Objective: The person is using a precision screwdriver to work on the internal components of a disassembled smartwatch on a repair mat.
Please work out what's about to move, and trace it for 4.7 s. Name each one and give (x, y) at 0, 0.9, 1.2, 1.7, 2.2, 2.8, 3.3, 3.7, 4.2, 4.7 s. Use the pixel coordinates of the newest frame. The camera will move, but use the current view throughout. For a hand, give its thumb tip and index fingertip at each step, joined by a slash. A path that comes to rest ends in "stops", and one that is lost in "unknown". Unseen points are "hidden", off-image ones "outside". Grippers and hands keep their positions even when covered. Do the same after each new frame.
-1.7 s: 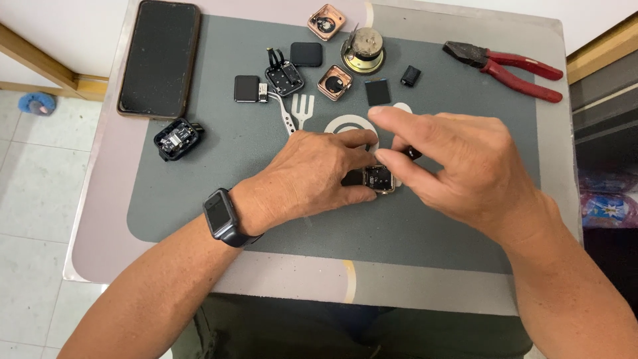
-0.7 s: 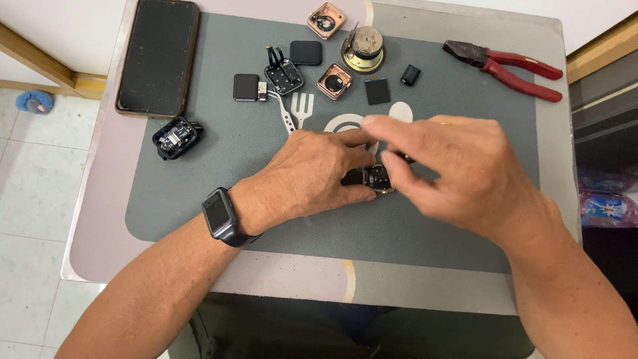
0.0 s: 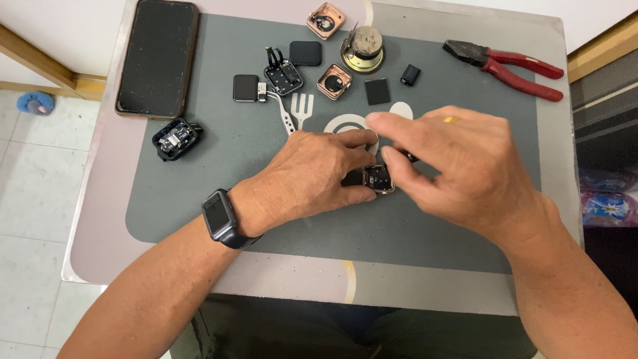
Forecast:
right hand: (400, 132)/(379, 123) (407, 138)/(371, 128) (396, 139)/(368, 129) (391, 135)/(380, 124) (401, 139)/(371, 131) (406, 134)/(375, 124) (401, 150)/(384, 107) (403, 144)/(386, 106) (407, 143)/(376, 120) (396, 135)/(382, 118)

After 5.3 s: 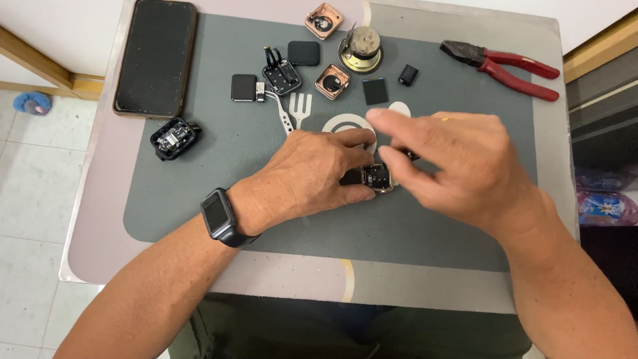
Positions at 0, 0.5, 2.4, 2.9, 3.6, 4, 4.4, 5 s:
precision screwdriver: (379, 143) (377, 148) (394, 148) (394, 144) (393, 145) (392, 148) (385, 144) (385, 152)
left hand: (369, 193)/(363, 170) (369, 191)/(358, 172) outside/(275, 350) (363, 206)/(363, 150) (374, 194)/(377, 165) (372, 194)/(378, 168) (371, 197)/(375, 172) (375, 196)/(371, 174)
right hand: (389, 135)/(379, 121) (401, 139)/(373, 123) (400, 144)/(377, 117) (403, 136)/(384, 125) (412, 141)/(385, 119) (408, 144)/(376, 121) (397, 135)/(384, 130) (405, 142)/(374, 127)

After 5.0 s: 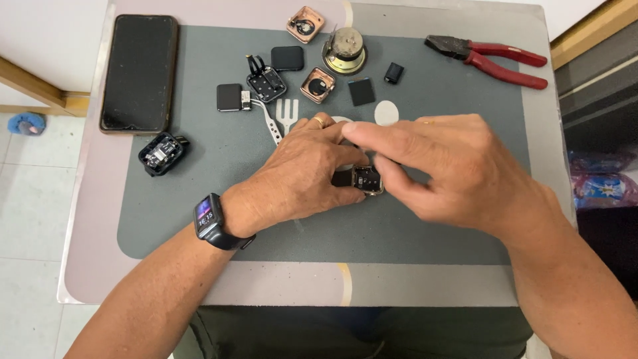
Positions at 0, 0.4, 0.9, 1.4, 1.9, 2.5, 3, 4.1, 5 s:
right hand: (388, 144)/(354, 131) (385, 134)/(363, 133) (395, 145)/(356, 127) (386, 138)/(357, 112) (374, 131)/(364, 126) (377, 132)/(364, 122) (386, 142)/(348, 131) (387, 133)/(363, 127) (387, 133)/(364, 127)

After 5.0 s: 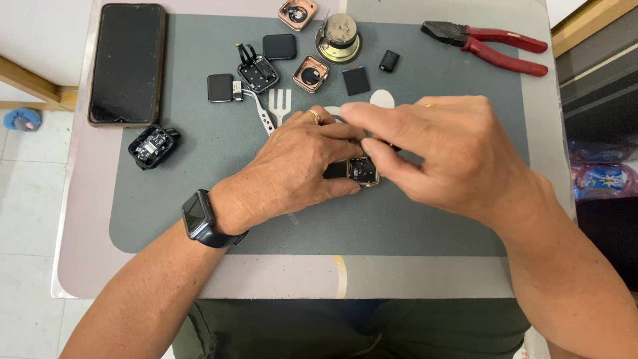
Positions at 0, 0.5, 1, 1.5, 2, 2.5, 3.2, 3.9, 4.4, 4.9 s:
right hand: (380, 122)/(355, 116) (377, 127)/(346, 120) (380, 135)/(339, 119) (374, 120)/(355, 117) (371, 133)/(338, 122) (386, 130)/(339, 116) (374, 129)/(349, 119) (386, 121)/(353, 116) (375, 120)/(351, 120) (384, 131)/(339, 124)

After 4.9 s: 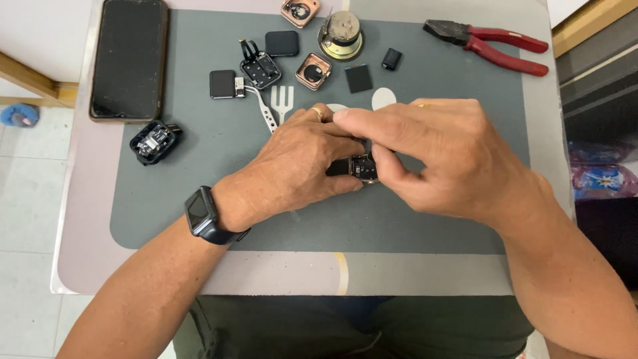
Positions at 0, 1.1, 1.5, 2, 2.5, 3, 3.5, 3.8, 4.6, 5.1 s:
left hand: (359, 184)/(353, 168) (361, 187)/(358, 166) (361, 188)/(367, 159) (360, 186)/(363, 162) (361, 187)/(356, 167) (362, 188)/(364, 164) (362, 187)/(357, 167) (362, 186)/(358, 166) (362, 190)/(358, 165) (362, 189)/(370, 159)
right hand: (388, 129)/(344, 121) (390, 128)/(350, 116) (384, 122)/(358, 116) (390, 130)/(350, 121) (385, 121)/(354, 116) (377, 124)/(353, 114) (386, 131)/(350, 113) (381, 131)/(349, 117) (390, 127)/(353, 113) (382, 126)/(360, 118)

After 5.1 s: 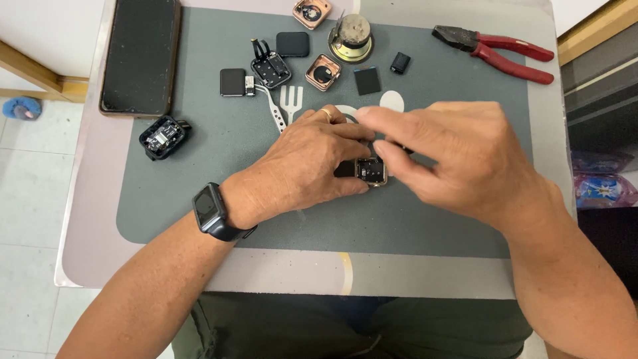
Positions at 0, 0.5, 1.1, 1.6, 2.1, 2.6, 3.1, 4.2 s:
left hand: (367, 190)/(376, 160) (366, 192)/(376, 165) (366, 191)/(372, 166) (367, 191)/(371, 169) (366, 190)/(374, 166) (367, 191)/(372, 166) stops
right hand: (390, 127)/(369, 119) (388, 137)/(356, 125) (389, 128)/(355, 124) (389, 136)/(359, 122) (386, 128)/(363, 119) (385, 129)/(363, 117) (397, 133)/(361, 116) (399, 128)/(367, 110)

